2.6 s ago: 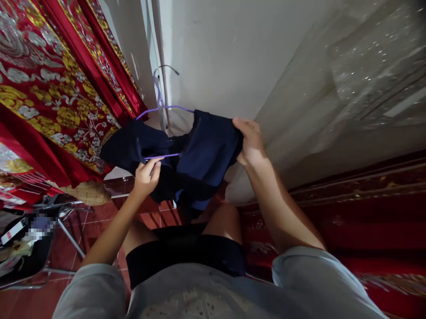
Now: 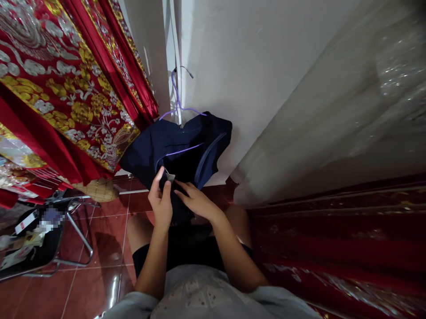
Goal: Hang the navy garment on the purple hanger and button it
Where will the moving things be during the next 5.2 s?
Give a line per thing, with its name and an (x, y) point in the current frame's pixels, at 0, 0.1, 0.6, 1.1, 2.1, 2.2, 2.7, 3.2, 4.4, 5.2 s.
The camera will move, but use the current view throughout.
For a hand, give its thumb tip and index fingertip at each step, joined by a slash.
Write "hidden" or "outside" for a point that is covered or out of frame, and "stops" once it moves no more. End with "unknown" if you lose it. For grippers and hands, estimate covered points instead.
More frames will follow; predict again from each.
navy garment: (178, 155) (181, 154) (180, 153) (188, 152) (186, 151) (187, 151) (187, 151) (191, 158) (183, 154) (189, 193)
left hand: (169, 179)/(163, 167) (165, 179)/(159, 167) (173, 182)/(167, 170) (186, 196)/(186, 192) (183, 195)/(184, 189) (183, 195)/(183, 189) (187, 195)/(186, 190) (196, 186)/(201, 186) (155, 163)/(152, 155) (177, 176)/(182, 175)
right hand: (175, 190)/(171, 182) (183, 190)/(179, 181) (183, 189)/(185, 197) (184, 197)/(185, 205) (184, 194)/(185, 197) (184, 195)/(184, 198) (189, 179)/(188, 184) (187, 119)/(187, 132) (189, 164)/(193, 170) (187, 166)/(187, 169)

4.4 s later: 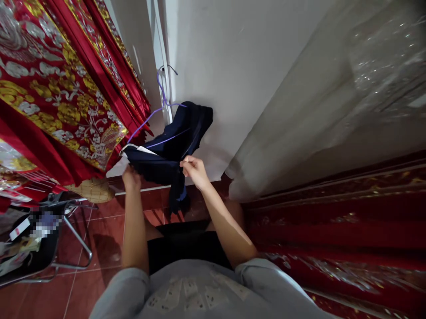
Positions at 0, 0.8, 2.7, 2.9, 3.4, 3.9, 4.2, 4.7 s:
navy garment: (174, 152) (182, 190) (184, 159) (187, 149) (174, 183) (174, 156) (172, 149) (164, 155)
purple hanger: (163, 115) (163, 115) (166, 113) (159, 105) (157, 139) (189, 104) (169, 97) (169, 105)
left hand: (148, 162)/(145, 154) (169, 174)/(174, 173) (136, 123)/(136, 125) (141, 122)/(138, 126) (169, 131)/(171, 130) (147, 150)/(156, 147) (151, 162)/(147, 156) (165, 178)/(162, 173)
right hand: (181, 162)/(185, 167) (178, 163)/(178, 166) (253, 100)/(222, 122) (275, 75)/(219, 109) (182, 165)/(179, 137) (203, 129)/(215, 102) (193, 125)/(201, 91) (175, 167)/(180, 163)

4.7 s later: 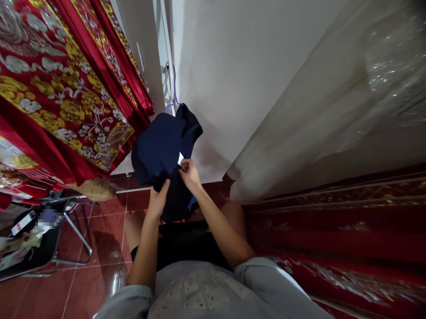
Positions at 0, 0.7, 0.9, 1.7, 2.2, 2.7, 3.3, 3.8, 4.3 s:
navy garment: (166, 155) (176, 156) (190, 148) (183, 146) (180, 146) (181, 146) (185, 158) (184, 157) (187, 146)
purple hanger: (174, 105) (183, 109) stops
left hand: (167, 179)/(164, 173) (152, 180)/(146, 178) (183, 190)/(180, 182) (194, 197)/(194, 199) (191, 194)/(190, 189) (191, 187)/(192, 193) (178, 138)/(178, 127) (175, 118)/(172, 121) unknown
right hand: (177, 168)/(182, 163) (208, 187)/(207, 177) (200, 198)/(194, 193) (189, 189)/(192, 201) (190, 189)/(193, 198) (188, 166)/(189, 175) (181, 122)/(184, 134) (182, 130)/(184, 141) (189, 157)/(192, 165)

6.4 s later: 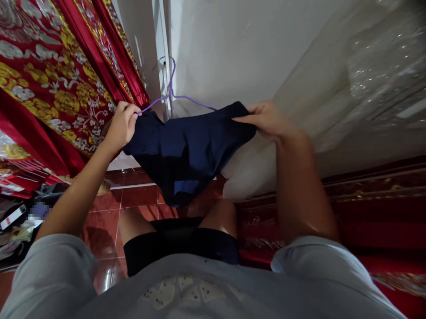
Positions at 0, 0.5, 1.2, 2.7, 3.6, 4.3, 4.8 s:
navy garment: (185, 149) (187, 149) (174, 170) (178, 156) (175, 149) (171, 149) (179, 157)
purple hanger: (172, 105) (173, 105) (157, 120) (165, 110) stops
left hand: (141, 116)/(143, 116) (137, 122)/(138, 121) (159, 117)/(171, 128) (177, 173)/(172, 178) (174, 181)/(175, 178) (178, 178)/(178, 172) (176, 129)/(178, 131)
right hand: (232, 111)/(235, 114) (232, 112)/(213, 125) (185, 167)/(191, 173) (230, 134)/(233, 128) (175, 178)/(177, 183) (178, 107)/(184, 115) (178, 127)/(187, 134)

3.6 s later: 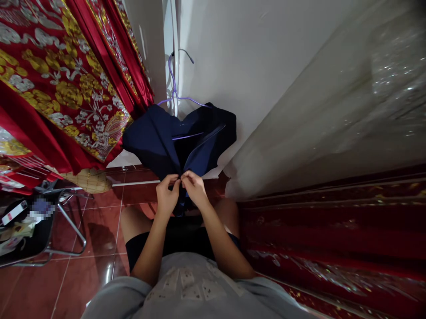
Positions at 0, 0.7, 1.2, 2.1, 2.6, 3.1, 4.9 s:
navy garment: (180, 146) (177, 147) (186, 156) (176, 146) (181, 187) (180, 169) (193, 154)
left hand: (178, 180)/(179, 177) (183, 177)/(182, 171) (183, 125)/(184, 128) (127, 153)/(142, 155) (181, 155)/(183, 155) (160, 183)/(157, 189) (144, 132)/(143, 121)
right hand: (180, 177)/(182, 182) (186, 102)/(192, 111) (185, 123)/(194, 131) (182, 164)/(187, 170) (180, 173)/(178, 171) (184, 127)/(185, 132) (251, 98)/(238, 107)

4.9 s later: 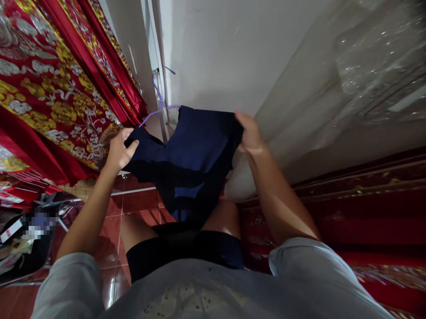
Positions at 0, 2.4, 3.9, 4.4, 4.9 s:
navy garment: (185, 159) (182, 160) (161, 156) (163, 156) (164, 152)
left hand: (138, 142)/(137, 132) (166, 161)/(166, 147) (166, 175)/(168, 175) (178, 179)/(179, 178) (173, 182)/(167, 179)

